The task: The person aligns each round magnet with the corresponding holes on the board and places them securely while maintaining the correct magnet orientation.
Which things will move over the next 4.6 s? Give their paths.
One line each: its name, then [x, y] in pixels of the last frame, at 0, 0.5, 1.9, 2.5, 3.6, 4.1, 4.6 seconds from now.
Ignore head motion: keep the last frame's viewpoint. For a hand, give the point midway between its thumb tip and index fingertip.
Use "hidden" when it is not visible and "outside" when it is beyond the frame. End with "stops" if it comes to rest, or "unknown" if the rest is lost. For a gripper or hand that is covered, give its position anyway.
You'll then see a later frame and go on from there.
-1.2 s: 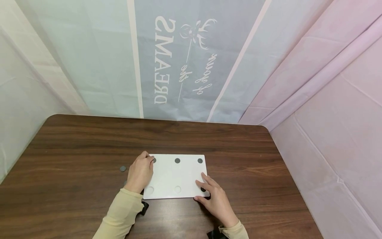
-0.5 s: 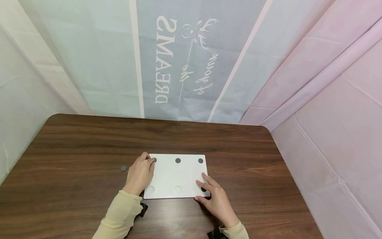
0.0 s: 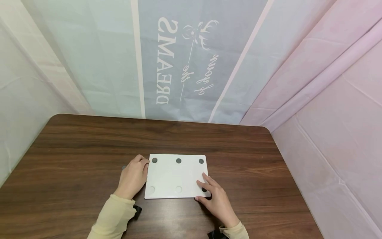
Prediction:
round dark gray magnet: [124, 168] hidden hidden hidden [150, 184] [151, 188] [152, 190]
left hand: [149, 165] [137, 167] [132, 172] [135, 172] [152, 186] [154, 189] [154, 191]

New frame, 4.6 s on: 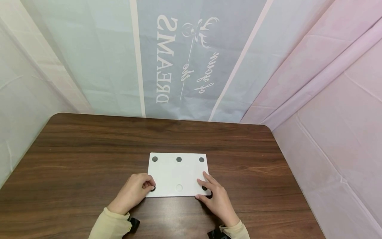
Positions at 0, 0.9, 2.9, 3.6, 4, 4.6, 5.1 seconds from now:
round dark gray magnet: hidden hidden [132, 180] [155, 180] [166, 183] [177, 188] [180, 188]
left hand: [155, 190] [155, 190] [136, 182] [157, 181] [169, 185] [179, 189] [182, 189]

